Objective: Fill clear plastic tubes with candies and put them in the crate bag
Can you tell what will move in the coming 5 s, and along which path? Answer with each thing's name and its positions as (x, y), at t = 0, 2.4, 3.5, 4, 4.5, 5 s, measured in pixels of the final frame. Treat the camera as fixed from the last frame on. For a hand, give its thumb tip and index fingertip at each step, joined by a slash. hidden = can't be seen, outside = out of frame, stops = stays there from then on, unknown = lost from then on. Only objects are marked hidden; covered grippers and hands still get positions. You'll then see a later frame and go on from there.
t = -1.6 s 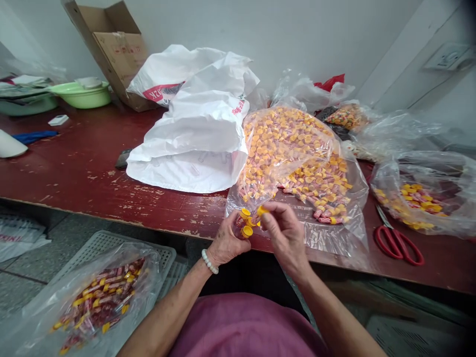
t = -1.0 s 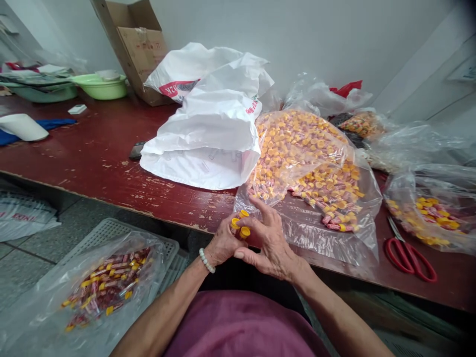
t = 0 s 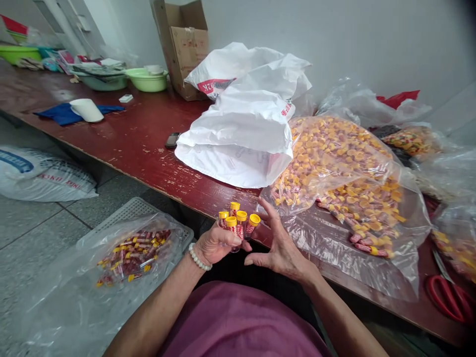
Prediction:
clear plastic candy tube: (252, 225) (155, 264) (181, 256) (200, 254) (250, 247) (282, 236)
right hand: (247, 262)/(264, 200) (147, 249)/(142, 262) (176, 262)/(180, 247) (209, 254)/(203, 256) (263, 247)/(259, 253) (292, 242)/(290, 245)

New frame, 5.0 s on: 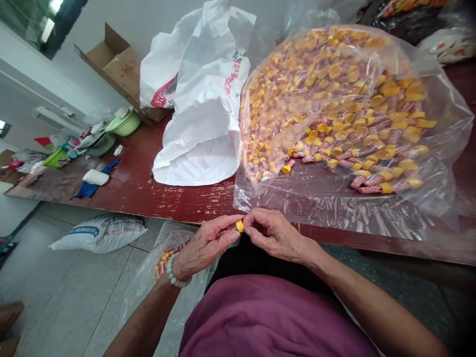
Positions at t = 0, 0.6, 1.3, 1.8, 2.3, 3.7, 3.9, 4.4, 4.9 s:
clear plastic candy tube: (237, 228) (274, 201) (289, 192) (326, 177) (253, 218) (235, 232) (226, 219) (190, 161) (196, 160)
yellow-capped candy: hidden hidden (303, 181) (333, 185) hidden hidden hidden hidden hidden
left hand: (241, 233)/(247, 216) (271, 201)/(277, 202) (291, 196)/(291, 189) (334, 183)/(333, 174) (257, 222)/(257, 209) (237, 209)/(245, 224) (230, 204)/(240, 221) (202, 155)/(194, 162) (207, 157)/(205, 160)
right hand: (249, 230)/(247, 235) (291, 203)/(291, 207) (304, 181)/(307, 180) (338, 166)/(327, 169) outside (235, 246)/(229, 213) (244, 219)/(248, 189) (321, 159)/(316, 146) (305, 170)/(303, 158)

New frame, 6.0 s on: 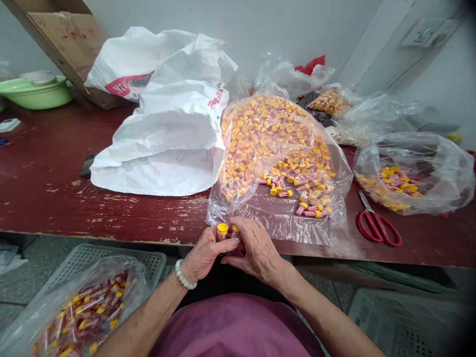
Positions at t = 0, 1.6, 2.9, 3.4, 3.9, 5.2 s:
left hand: (240, 241)/(241, 239) (93, 291)/(92, 293) unknown
right hand: (224, 260)/(229, 222) (176, 250)/(173, 240) unknown

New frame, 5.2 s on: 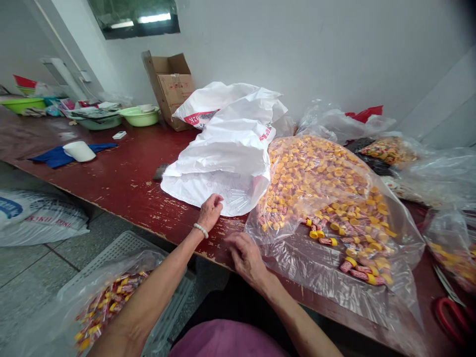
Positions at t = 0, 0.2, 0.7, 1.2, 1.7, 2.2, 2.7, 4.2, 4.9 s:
bunch of clear candy tubes: hidden (221, 202) (214, 210) (229, 218) (204, 218) (219, 233) (246, 247) (266, 261) (277, 267)
left hand: (221, 205)/(224, 201) (222, 205)/(225, 199) (220, 214)/(221, 204) (237, 224)/(234, 204) (220, 220)/(210, 215) (232, 242)/(227, 231) (258, 262)/(254, 242) (276, 280)/(271, 256) (288, 289)/(283, 264)
right hand: (233, 245)/(224, 241) (241, 210)/(231, 206) (240, 211)/(232, 203) (228, 217)/(229, 206) (225, 201)/(226, 195) (233, 228)/(229, 216) (334, 245)/(324, 241) (324, 254)/(320, 249) (323, 252)/(317, 243)

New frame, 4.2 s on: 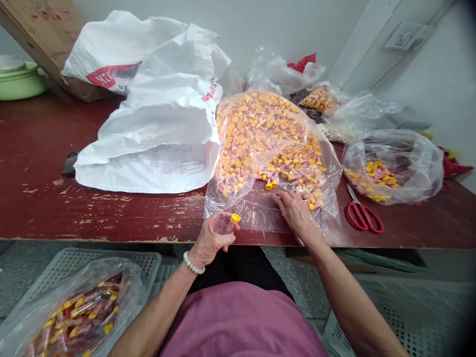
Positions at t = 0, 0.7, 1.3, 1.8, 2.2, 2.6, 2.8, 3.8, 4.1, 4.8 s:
bunch of clear candy tubes: (228, 223) (238, 225) (241, 229) (228, 225) (231, 224) (241, 228) (242, 228) (232, 223) (241, 223) (205, 248)
yellow-capped candy: hidden (274, 194) (245, 228) (228, 225) (232, 225) hidden hidden hidden hidden hidden
left hand: (238, 236)/(233, 218) (249, 240)/(244, 221) (248, 242)/(247, 225) (237, 239)/(236, 221) (234, 236)/(235, 218) (239, 240)/(244, 225) (240, 241)/(245, 230) (239, 238)/(239, 221) (244, 237)/(246, 223) (254, 250)/(258, 241)
right hand: (278, 201)/(275, 197) (274, 199)/(270, 192) (264, 207)/(259, 212) (263, 182)/(262, 179) (272, 184)/(272, 181) (249, 220)/(241, 214) (254, 204)/(248, 197) (277, 190)/(270, 189) (267, 201)/(265, 193) (237, 207)/(236, 190)

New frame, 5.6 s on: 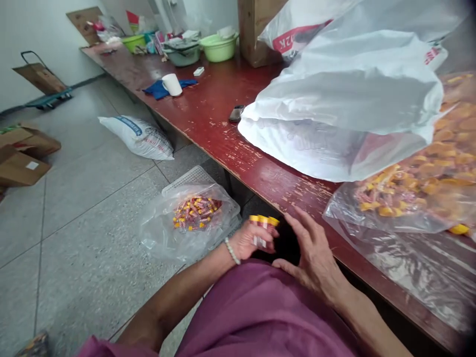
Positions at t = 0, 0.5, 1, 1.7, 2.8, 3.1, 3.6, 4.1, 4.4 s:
bunch of empty clear tubes: hidden hidden hidden (316, 135) (315, 153) (312, 156) (310, 160) (313, 164) (312, 165)
right hand: (279, 253)/(289, 215) (287, 228)/(283, 216) (320, 178)/(313, 169) (318, 144)/(323, 138) (308, 158)/(311, 144) (307, 161)/(307, 152) (312, 165)/(315, 157) (312, 172)/(315, 161) (313, 176)/(315, 159)

